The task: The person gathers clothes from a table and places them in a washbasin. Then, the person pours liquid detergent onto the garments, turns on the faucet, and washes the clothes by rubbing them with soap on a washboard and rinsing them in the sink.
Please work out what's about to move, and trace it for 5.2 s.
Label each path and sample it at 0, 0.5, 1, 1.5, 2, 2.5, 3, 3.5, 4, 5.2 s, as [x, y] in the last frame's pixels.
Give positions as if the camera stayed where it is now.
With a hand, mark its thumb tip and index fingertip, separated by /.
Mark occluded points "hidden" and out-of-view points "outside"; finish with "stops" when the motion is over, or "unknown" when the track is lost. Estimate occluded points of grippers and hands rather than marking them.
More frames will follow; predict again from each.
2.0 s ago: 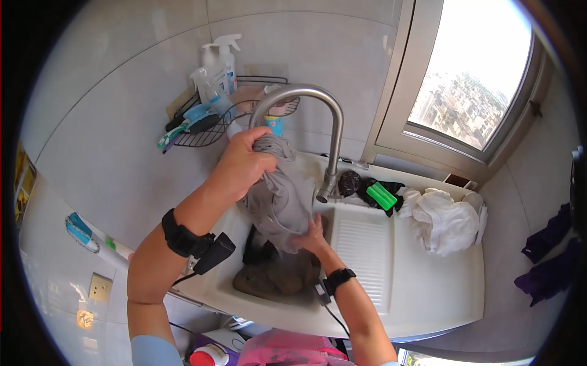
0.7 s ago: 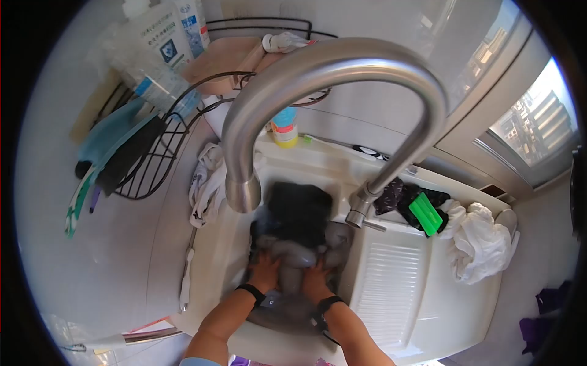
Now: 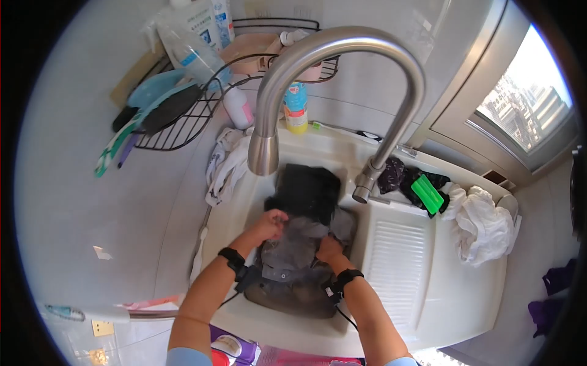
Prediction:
grey trousers: [295, 249] [312, 263] [339, 233] [302, 285] [310, 268] [312, 266] [308, 265] [306, 261] [298, 283] [364, 277]
left hand: [281, 232]/[284, 221] [293, 267]/[294, 233] [277, 236]/[294, 237] [277, 248]/[285, 246] [280, 283]/[285, 282] [284, 291]/[285, 278] [283, 295]/[282, 276] [282, 299]/[280, 279] [272, 317]/[280, 298] [256, 289]/[246, 283]
right hand: [318, 250]/[323, 238] [328, 264]/[342, 232] [435, 318]/[476, 212] [318, 285]/[329, 260] [305, 322]/[301, 315] [310, 311]/[311, 305] [304, 308]/[306, 300] [303, 299]/[307, 290] [327, 272]/[322, 257] [431, 308]/[434, 301]

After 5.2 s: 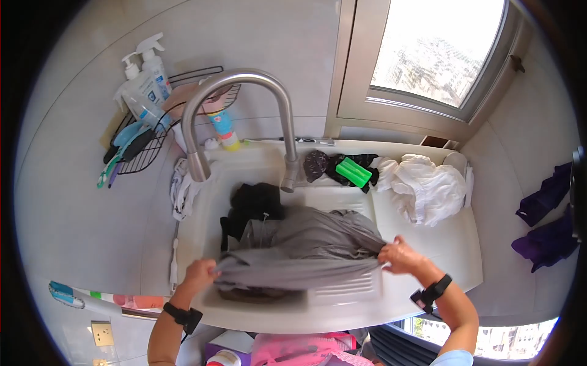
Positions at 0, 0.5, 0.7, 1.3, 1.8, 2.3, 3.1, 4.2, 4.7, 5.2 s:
grey trousers: [301, 249] [290, 262] [288, 246] [320, 262] [323, 263] [349, 253] [353, 245] [350, 262] [359, 253] [360, 258]
left hand: [218, 276]/[209, 272] [269, 304]/[274, 293] [225, 277]/[226, 271] [232, 292]/[233, 285] [221, 284]/[217, 284] [206, 251]/[201, 253] [203, 216]/[199, 219] [314, 294]/[305, 273] [324, 250]/[333, 251] [320, 256]/[327, 257]
right hand: [384, 270]/[384, 262] [313, 231]/[316, 230] [360, 168]/[352, 176] [396, 274]/[396, 273] [399, 227]/[400, 224] [451, 263]/[449, 260] [477, 215]/[472, 213] [338, 304]/[338, 279] [344, 273]/[358, 262] [322, 258]/[330, 261]

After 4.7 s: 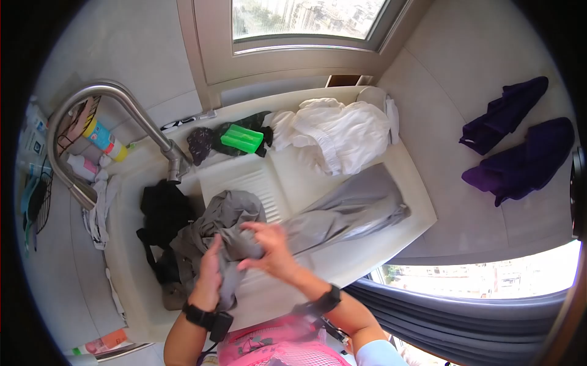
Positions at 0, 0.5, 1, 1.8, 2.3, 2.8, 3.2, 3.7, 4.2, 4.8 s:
grey trousers: [257, 233] [260, 239] [226, 249] [208, 269] [95, 246] [169, 251] [214, 242] [205, 222] [232, 232] [204, 235]
left hand: [217, 241]/[231, 237] [216, 248]/[227, 245] [168, 241]/[193, 237] [206, 239]/[207, 232] [35, 230]/[37, 202] [159, 224]/[153, 212] [169, 240]/[167, 236] [151, 196]/[150, 193] [191, 235]/[190, 228] [164, 241]/[179, 233]
right hand: [243, 263]/[255, 246] [209, 253]/[221, 253] [258, 238]/[265, 233] [217, 269]/[204, 254] [139, 225]/[140, 210] [331, 148]/[316, 120] [367, 186]/[370, 182] [311, 183]/[307, 176] [300, 261]/[295, 259] [207, 242]/[213, 237]

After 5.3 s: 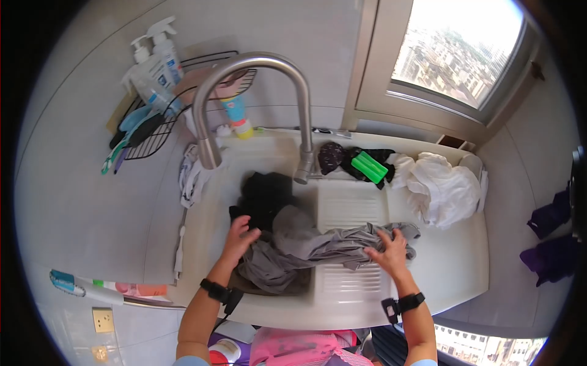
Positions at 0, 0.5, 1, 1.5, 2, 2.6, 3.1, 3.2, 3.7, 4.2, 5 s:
grey trousers: [301, 245] [280, 238] [299, 238] [250, 256] [203, 196] [253, 245] [264, 244] [260, 253] [251, 262] [246, 256] [257, 255]
left hand: [262, 237]/[252, 221] [260, 229]/[258, 222] [290, 238]/[298, 238] [231, 212]/[232, 208] [188, 183]/[185, 152] [228, 220]/[223, 205] [258, 238]/[263, 226] [254, 230]/[262, 223] [249, 251]/[253, 237] [239, 266]/[240, 253] [245, 253]/[258, 251]
right hand: [368, 249]/[378, 234] [299, 214]/[299, 206] [344, 214]/[332, 196] [243, 241]/[245, 220] [209, 114]/[187, 125] [268, 217]/[267, 209] [279, 214]/[280, 198] [277, 225]/[278, 195] [262, 267]/[256, 258] [250, 262]/[245, 255] [267, 235]/[265, 224]

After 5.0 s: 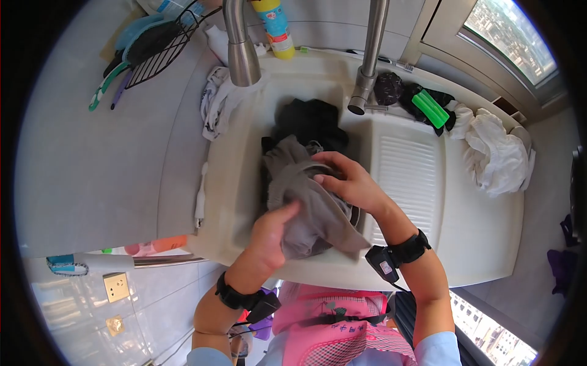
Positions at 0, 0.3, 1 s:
grey trousers: [307, 201] [296, 193] [308, 183]
left hand: [293, 198]/[308, 196] [250, 175]/[281, 166] [296, 183]/[287, 162]
right hand: [322, 175]/[318, 160] [336, 172]/[325, 167] [295, 185]/[289, 168]

